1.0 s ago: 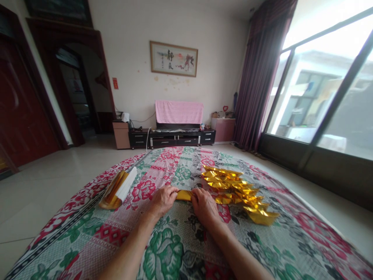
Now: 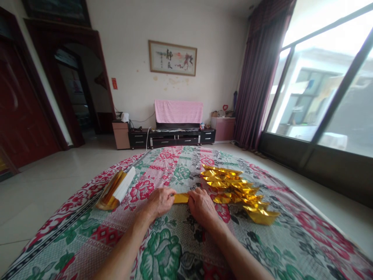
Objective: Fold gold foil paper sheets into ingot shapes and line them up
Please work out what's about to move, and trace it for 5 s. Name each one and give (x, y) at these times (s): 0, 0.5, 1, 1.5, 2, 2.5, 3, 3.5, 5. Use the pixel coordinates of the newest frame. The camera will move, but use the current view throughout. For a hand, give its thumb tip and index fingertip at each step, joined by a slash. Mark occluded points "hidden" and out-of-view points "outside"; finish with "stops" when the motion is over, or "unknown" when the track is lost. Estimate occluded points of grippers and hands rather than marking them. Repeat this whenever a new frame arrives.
left hand: (172, 197)/(178, 195) (173, 197)/(178, 195) (172, 196)/(176, 196) (173, 196)/(176, 197) (175, 196)/(178, 197) (176, 194)/(177, 201) (177, 196)/(177, 203) (178, 198)/(177, 203) (178, 196)/(179, 199)

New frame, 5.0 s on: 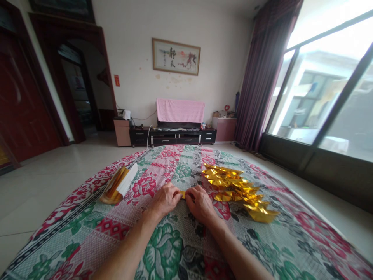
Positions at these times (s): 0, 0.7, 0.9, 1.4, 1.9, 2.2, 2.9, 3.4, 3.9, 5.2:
gold foil paper sheet: (183, 194) (183, 194) (184, 195) (183, 195) (184, 195) (183, 194) (181, 195) (182, 195) (181, 193) (184, 184)
left hand: (180, 193)/(180, 195) (179, 194)/(179, 194) (179, 193)/(179, 194) (179, 194)/(179, 194) (179, 194)/(179, 194) (183, 194)/(179, 195) (174, 194)/(179, 193) (167, 193)/(178, 192) (167, 195)/(178, 189) (174, 186)/(177, 183)
right hand: (188, 194)/(186, 196) (189, 193)/(185, 194) (189, 194)/(185, 194) (192, 195)/(186, 198) (190, 194)/(186, 197) (190, 194)/(186, 196) (191, 195)/(186, 196) (193, 195)/(187, 198) (195, 202)/(187, 197) (194, 182)/(192, 181)

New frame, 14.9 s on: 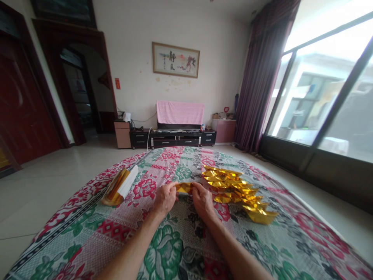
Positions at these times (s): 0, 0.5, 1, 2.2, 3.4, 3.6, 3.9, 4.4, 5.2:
gold foil paper sheet: (184, 188) (184, 188) (182, 188) (182, 189) (186, 181) (185, 180) (184, 182) (183, 188) (182, 188)
left hand: (174, 186)/(178, 182) (175, 186)/(179, 182) (172, 186)/(176, 181) (173, 186)/(178, 182) (183, 186)/(181, 184) (184, 189)/(183, 188) (178, 186)/(179, 185) (173, 189)/(176, 187) (171, 185)/(176, 183)
right hand: (195, 187)/(188, 185) (195, 187)/(189, 184) (193, 188)/(187, 186) (193, 189)/(187, 188) (188, 188)/(188, 189) (185, 188)/(185, 189) (182, 190)/(181, 189) (192, 187)/(190, 183) (192, 188)/(187, 186)

